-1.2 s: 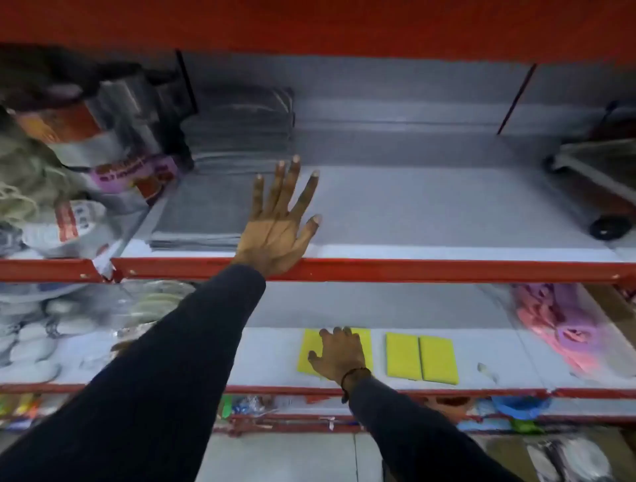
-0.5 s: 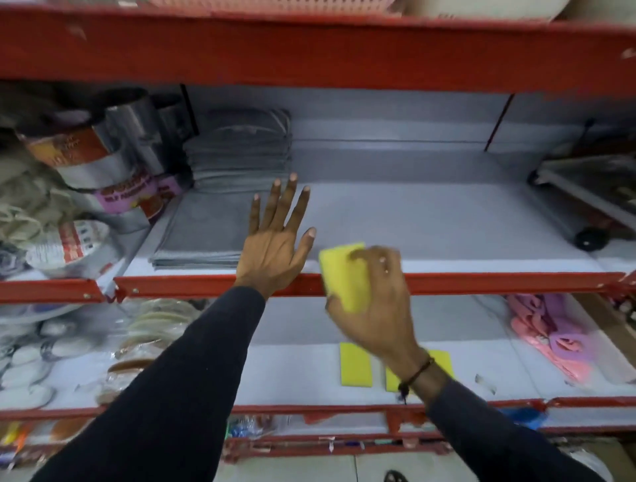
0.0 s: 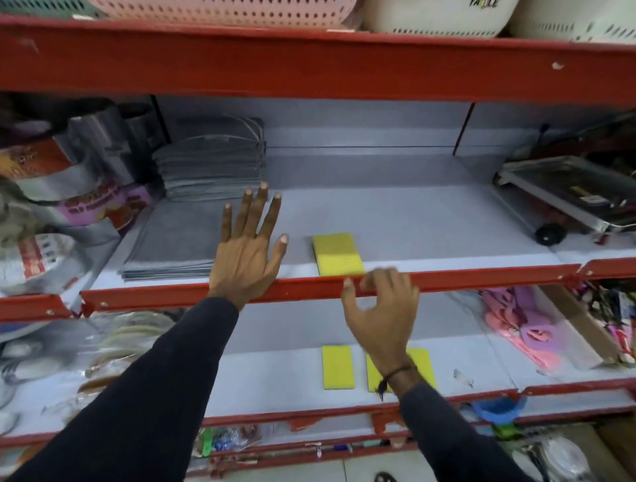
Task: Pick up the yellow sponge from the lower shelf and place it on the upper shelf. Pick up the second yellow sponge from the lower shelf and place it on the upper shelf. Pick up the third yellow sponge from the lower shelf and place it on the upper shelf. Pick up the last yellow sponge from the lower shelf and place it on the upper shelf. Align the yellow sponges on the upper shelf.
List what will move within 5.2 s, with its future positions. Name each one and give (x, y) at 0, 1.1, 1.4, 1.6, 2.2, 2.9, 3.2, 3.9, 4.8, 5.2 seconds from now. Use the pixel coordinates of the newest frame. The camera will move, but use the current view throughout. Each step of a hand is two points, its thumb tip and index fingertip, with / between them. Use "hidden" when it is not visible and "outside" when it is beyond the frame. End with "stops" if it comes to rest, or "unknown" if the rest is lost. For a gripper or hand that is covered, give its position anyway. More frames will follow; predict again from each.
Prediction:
yellow sponge: (338, 367) (383, 252) stops
yellow sponge: (375, 373) (375, 373) (375, 373) (377, 365) (303, 356) (434, 250) stops
yellow sponge: (420, 367) (420, 367) (420, 367) (420, 367) (420, 367) (420, 367) (416, 367) (447, 252) (496, 254) (496, 254)
left hand: (282, 235)/(272, 194) (283, 237)/(273, 195) (282, 236)/(273, 196) (283, 236)/(275, 195) (283, 235)/(275, 195) (284, 238)/(277, 196) (283, 237)/(276, 195) (285, 239)/(277, 198) (353, 266)/(340, 271) (375, 290)/(369, 265)
right hand: (350, 283)/(363, 289) (376, 257)/(393, 254) (386, 325)/(394, 329) (355, 382)/(371, 369) (307, 385)/(304, 364) (453, 256)/(455, 257) (404, 362)/(421, 353) (433, 281)/(452, 254) (405, 263)/(387, 258) (413, 262)/(396, 254)

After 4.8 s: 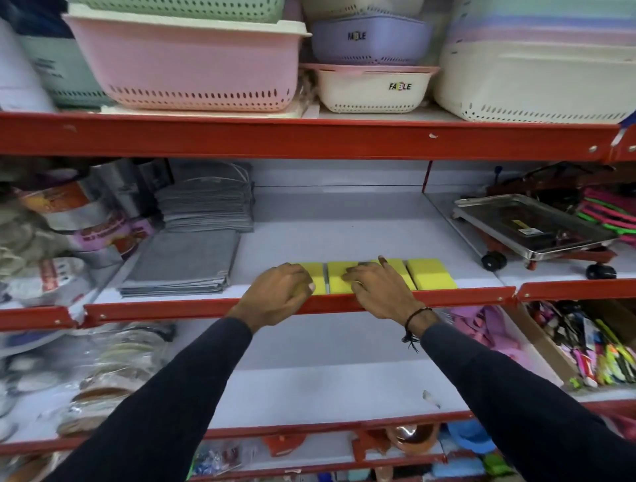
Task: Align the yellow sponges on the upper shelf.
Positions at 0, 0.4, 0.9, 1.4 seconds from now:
yellow sponge: (396, 272) (396, 272) (375, 276) (370, 277)
yellow sponge: (430, 274) (430, 274) (429, 276) (403, 275)
left hand: (310, 284)/(303, 290) (329, 305)/(329, 285) (330, 308)/(329, 287) (333, 311)/(329, 287)
right hand: (356, 283)/(344, 280) (360, 281)/(350, 275) (401, 273)/(404, 289) (395, 282)/(406, 291)

